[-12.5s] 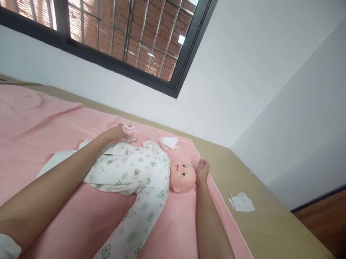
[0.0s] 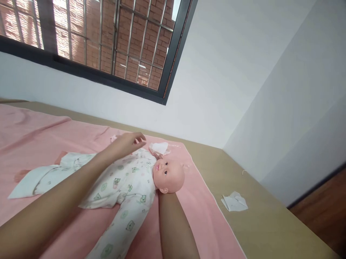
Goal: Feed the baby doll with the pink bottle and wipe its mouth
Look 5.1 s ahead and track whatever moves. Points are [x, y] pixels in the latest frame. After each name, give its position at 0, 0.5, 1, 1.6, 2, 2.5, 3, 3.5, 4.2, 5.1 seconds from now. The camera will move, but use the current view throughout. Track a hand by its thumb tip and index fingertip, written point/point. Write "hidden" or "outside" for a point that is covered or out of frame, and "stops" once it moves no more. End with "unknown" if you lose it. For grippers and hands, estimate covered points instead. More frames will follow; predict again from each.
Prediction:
baby doll in white pajamas: hidden [130, 184] [130, 188] [122, 182] stops
white tissue: [159, 147] [159, 147] [159, 147] [159, 147] [159, 147] [165, 153] [167, 147] [156, 151] [151, 164] [154, 167]
left hand: [146, 142]/[144, 142] [172, 163]/[167, 168] [175, 171]/[170, 174] [156, 146]/[158, 146] [148, 144]/[150, 144] [148, 145]/[149, 147] [154, 149]/[156, 137] [155, 153]/[151, 153] [156, 159]/[151, 160] [154, 164]/[158, 167]

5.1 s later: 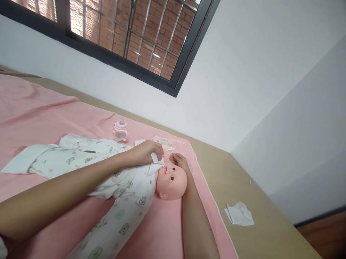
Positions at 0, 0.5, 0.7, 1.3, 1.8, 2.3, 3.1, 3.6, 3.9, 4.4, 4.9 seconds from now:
white tissue: [155, 163] [155, 167] [156, 168] [159, 171] [161, 169] [162, 169] [158, 165] [158, 166] [156, 168] [156, 173] [158, 167]
left hand: [156, 161]/[160, 164] [154, 164]/[160, 170] [153, 165]/[162, 172] [154, 168]/[164, 174] [160, 162]/[168, 164] [160, 164]/[168, 169] [153, 156]/[162, 161] [152, 159]/[162, 164] [151, 159]/[161, 166] [151, 166]/[162, 175] [157, 161]/[164, 167]

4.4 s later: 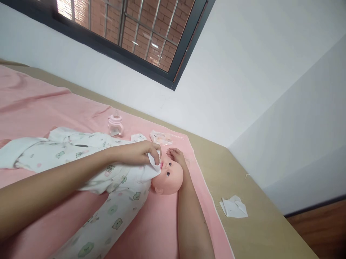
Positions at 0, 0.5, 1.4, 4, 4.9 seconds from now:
white tissue: [152, 167] [154, 161] [158, 164] [161, 135] [161, 135]
left hand: [146, 160]/[158, 169] [152, 156]/[159, 161] [155, 159]/[162, 166] unknown
right hand: [169, 149]/[170, 148] [170, 150]/[170, 149] [170, 150]/[171, 149] [176, 136]/[177, 134] [186, 160]/[195, 157]

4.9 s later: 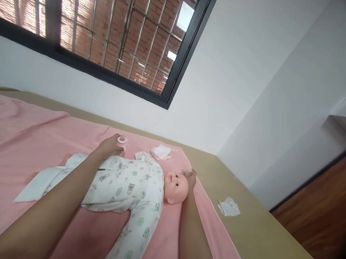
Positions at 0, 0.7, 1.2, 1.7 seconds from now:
pink baby bottle: [121, 146] [159, 156] [159, 157] [161, 158]
clear bottle cap: [186, 173] [174, 144] [169, 144] [169, 144]
left hand: [122, 149]/[122, 140] [160, 161]/[165, 137] [162, 161]/[159, 137] [163, 162]/[163, 139]
right hand: [185, 171]/[192, 167] [171, 151]/[178, 136] [165, 161]/[173, 135] [154, 168]/[173, 134]

